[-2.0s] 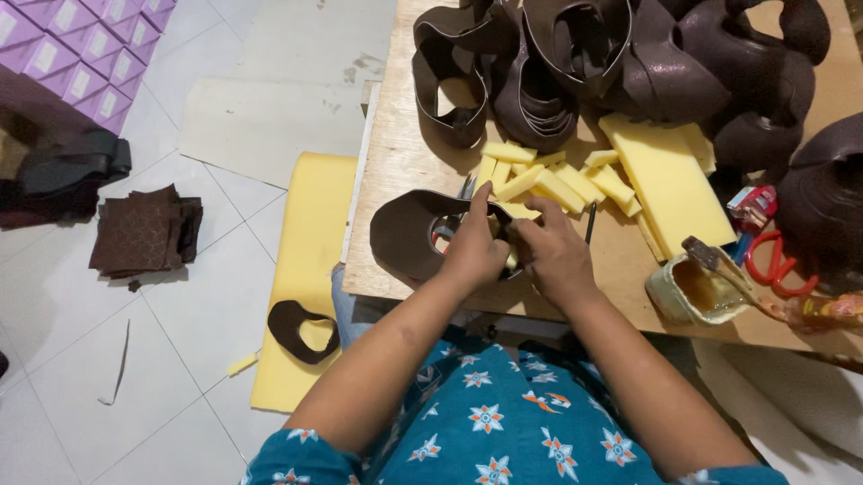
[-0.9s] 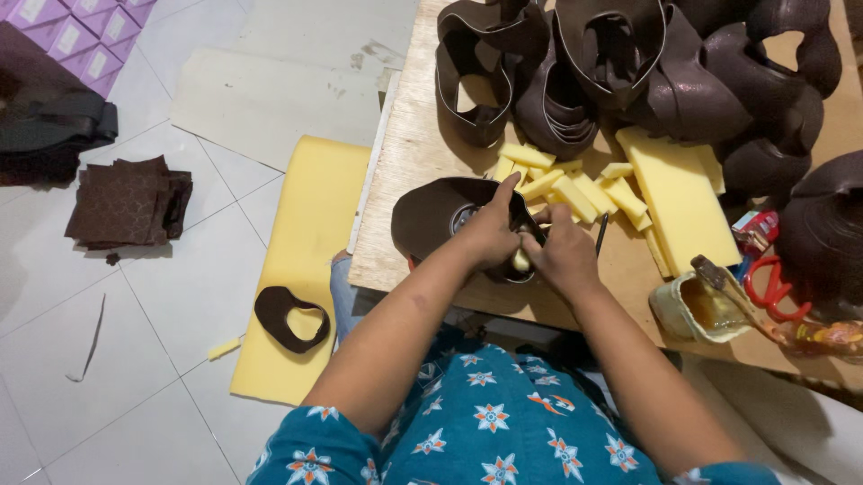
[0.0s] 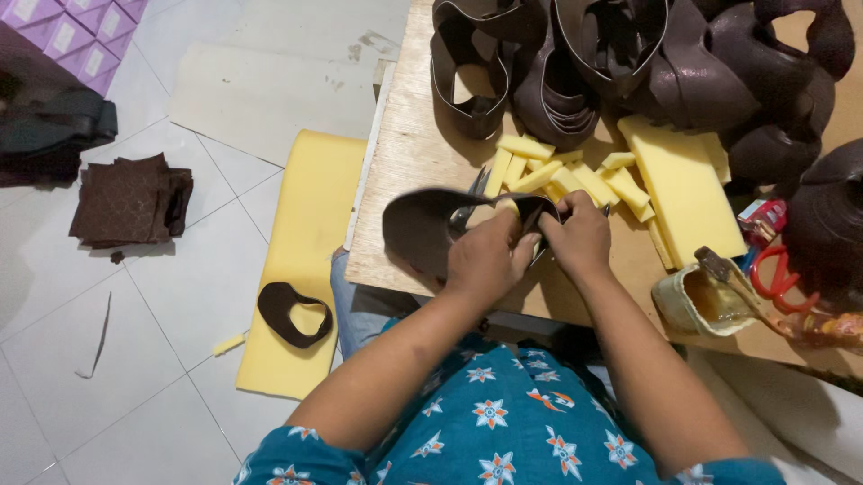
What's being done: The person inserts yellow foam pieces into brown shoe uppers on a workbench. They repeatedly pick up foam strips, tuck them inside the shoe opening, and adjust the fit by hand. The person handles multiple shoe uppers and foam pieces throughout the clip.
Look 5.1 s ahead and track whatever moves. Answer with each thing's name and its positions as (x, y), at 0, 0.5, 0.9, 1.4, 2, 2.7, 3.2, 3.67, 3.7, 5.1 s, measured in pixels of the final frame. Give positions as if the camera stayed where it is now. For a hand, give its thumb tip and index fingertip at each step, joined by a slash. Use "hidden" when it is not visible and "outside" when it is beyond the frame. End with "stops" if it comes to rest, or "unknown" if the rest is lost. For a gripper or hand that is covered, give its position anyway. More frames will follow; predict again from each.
brown shoe upper: (442, 229) (446, 227) (449, 244) (449, 245) (447, 251) (445, 259) (447, 255) (445, 241) (445, 240) (453, 251)
left hand: (536, 239)/(513, 234) (521, 239)/(510, 231) (514, 234)/(504, 246) (512, 234)/(506, 245) (511, 236)/(504, 246) (517, 252)/(520, 257) (541, 256)/(519, 247) (518, 244)/(519, 219) (519, 244)/(520, 217) (526, 251)/(528, 230)
right hand: (544, 217)/(562, 210) (534, 240)/(547, 236) (534, 241)/(543, 238) (537, 253)/(554, 246) (536, 246)/(554, 240) (531, 262)/(540, 244) (542, 262)/(549, 252) (535, 247)/(537, 222) (536, 246)/(537, 220) (538, 233)/(556, 212)

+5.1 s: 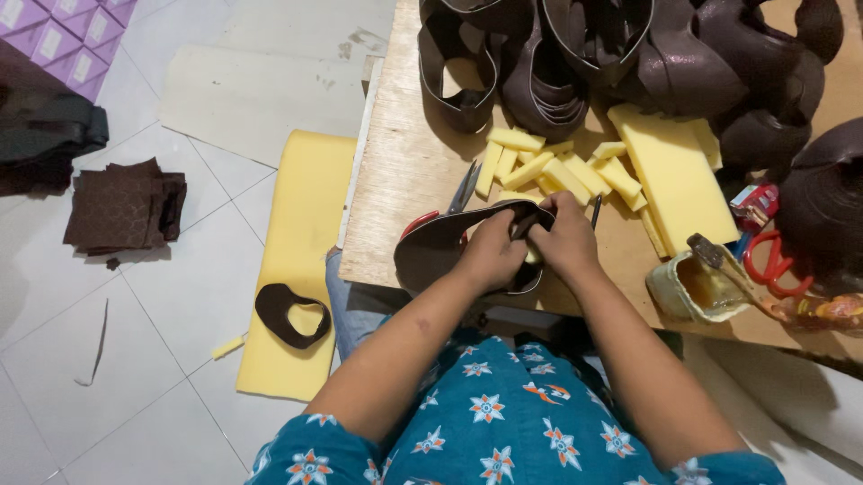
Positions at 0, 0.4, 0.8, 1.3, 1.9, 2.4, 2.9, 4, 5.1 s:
brown shoe upper: (448, 247) (445, 251) (446, 252) (452, 255) (449, 248) (453, 252) (455, 253) (461, 258) (494, 297)
small yellow foam strip: (533, 253) (528, 247) (533, 231) (533, 232) (528, 229) hidden hidden hidden hidden
left hand: (520, 244)/(521, 223) (516, 239)/(503, 202) (518, 241)/(509, 207) (522, 243)/(514, 211) (523, 243)/(514, 209) (523, 248)/(518, 213) (528, 249)/(521, 218) (537, 250)/(535, 245) (537, 230)/(542, 204)
right hand: (532, 225)/(550, 204) (537, 248)/(539, 237) (532, 247)/(552, 237) (540, 251)/(550, 244) (530, 235)/(538, 219) (531, 231)/(545, 221) (533, 244)/(549, 220) (555, 245)/(559, 231) (545, 238)/(536, 225)

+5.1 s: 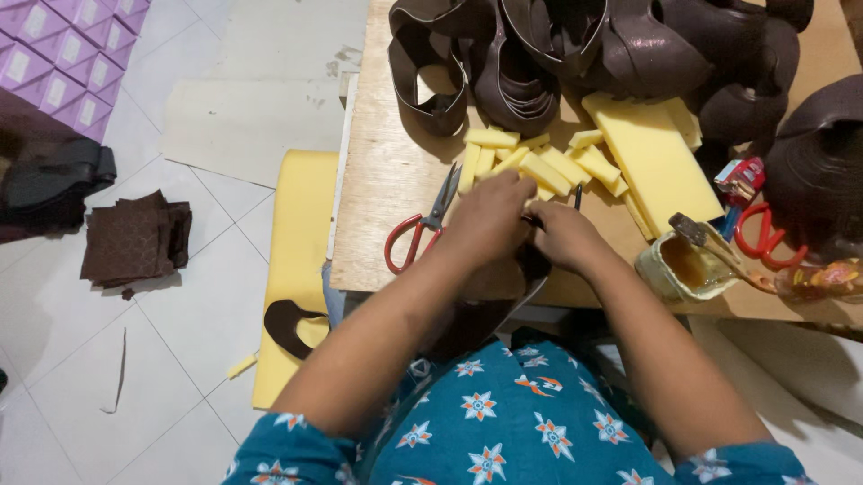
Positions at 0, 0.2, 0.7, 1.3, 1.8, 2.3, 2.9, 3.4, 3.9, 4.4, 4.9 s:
brown shoe upper: (488, 294) (474, 292) (473, 290) (470, 291) (470, 290) (523, 283) (518, 288) stops
left hand: (522, 224)/(524, 198) (491, 226)/(500, 204) (487, 227)/(490, 217) (492, 225)/(490, 212) (497, 223)/(487, 212) (475, 218)/(485, 208) (487, 233)/(495, 211) (499, 230)/(498, 209) (491, 222)/(495, 215) (500, 223)/(499, 215) (494, 219)/(487, 212)
right hand: (534, 232)/(525, 219) (528, 225)/(527, 210) (509, 241)/(512, 213) (503, 230)/(507, 221) (501, 221)/(505, 215) (531, 226)/(525, 209) (519, 233)/(520, 217) (521, 229)/(528, 217) (528, 227)/(532, 216) (525, 223)/(531, 211) (516, 224)/(520, 214)

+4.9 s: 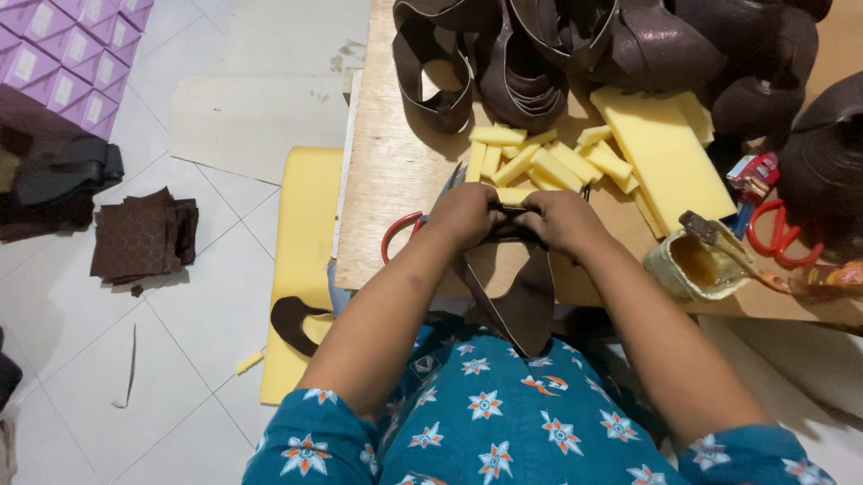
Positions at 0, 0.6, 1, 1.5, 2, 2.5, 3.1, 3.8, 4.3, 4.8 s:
brown shoe upper: (523, 286) (541, 230) (539, 291) (531, 288) (504, 283) (509, 245) (479, 145) (474, 195) (530, 163) (540, 192)
left hand: (501, 217)/(493, 210) (484, 217)/(490, 207) (501, 225)/(507, 214) (498, 225)/(500, 216) (512, 205)/(504, 200) (539, 170)/(533, 167) (520, 210)/(517, 217) (480, 216)/(480, 200) (496, 225)/(502, 217) (490, 239)/(499, 217)
right hand: (523, 222)/(527, 212) (545, 185)/(537, 195) (526, 230)/(520, 220) (520, 232)/(521, 216) (531, 208)/(531, 193) (532, 217)/(524, 209) (530, 212)/(531, 201) (512, 220)/(524, 199) (536, 199)/(525, 206) (519, 208)/(519, 202)

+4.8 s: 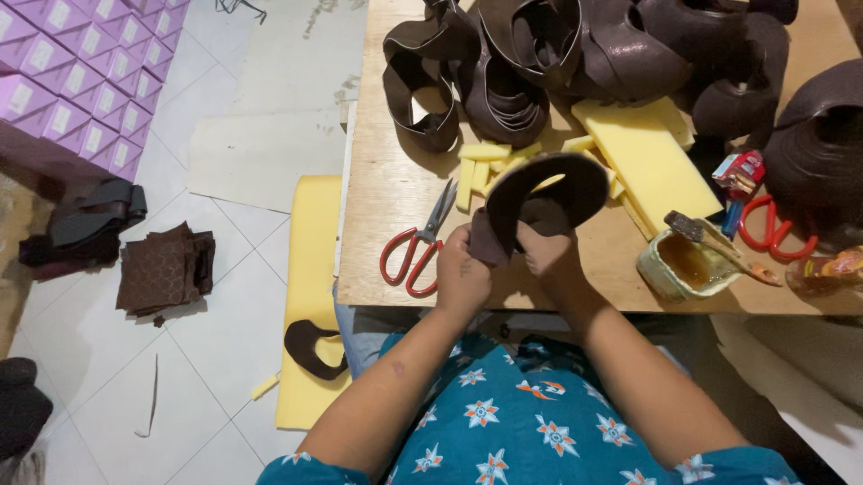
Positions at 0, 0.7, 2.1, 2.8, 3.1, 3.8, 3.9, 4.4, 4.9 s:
brown shoe upper: (529, 202) (537, 196) (460, 186) (445, 193) (445, 194) (444, 195) (444, 195) (436, 213) (438, 222)
left hand: (484, 249)/(491, 228) (481, 239)/(471, 219) (467, 223)/(481, 214) (515, 232)/(514, 219) (522, 234)/(518, 229) (517, 231)/(513, 232) (516, 233)/(509, 230) (510, 230)/(505, 229) (520, 222)/(515, 226)
right hand: (509, 218)/(509, 213) (502, 257)/(505, 239) (507, 233)/(506, 216) (525, 228)/(523, 221) (531, 241)/(532, 221) (532, 241)/(533, 226) (533, 241)/(534, 229) (523, 235)/(525, 223) (529, 232)/(534, 216)

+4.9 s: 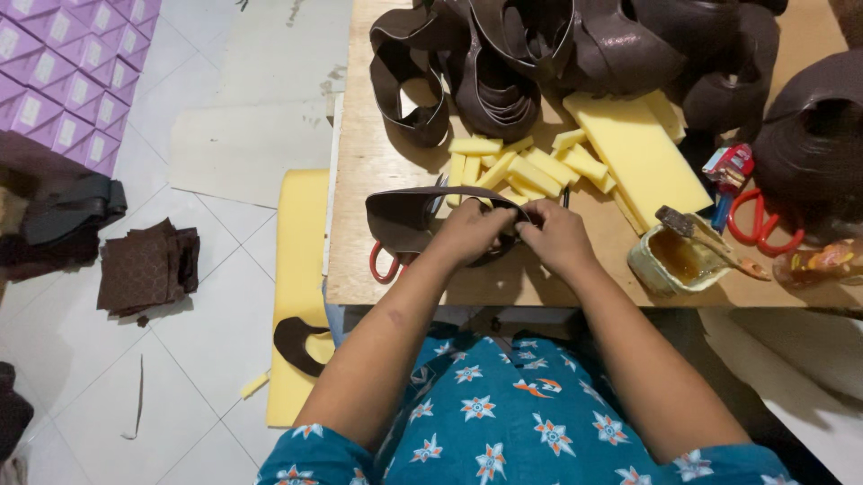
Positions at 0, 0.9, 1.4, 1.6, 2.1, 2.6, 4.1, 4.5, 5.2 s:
brown shoe upper: (429, 218) (436, 222) (435, 223) (434, 223) (432, 230) (432, 229) (441, 233) (442, 232) (439, 249)
left hand: (511, 217)/(506, 222) (496, 233)/(495, 224) (501, 238)/(500, 231) (503, 238)/(507, 221) (518, 246)/(505, 230) (512, 243)/(509, 236) (513, 281)/(517, 261) (509, 294)/(517, 260) (521, 223)/(527, 200)
right hand: (521, 227)/(526, 211) (518, 241)/(520, 230) (520, 233)/(526, 224) (520, 236)/(522, 231) (526, 228)/(526, 219) (525, 225)/(523, 212) (528, 223)/(527, 209) (529, 224)/(529, 210) (542, 210)/(534, 191)

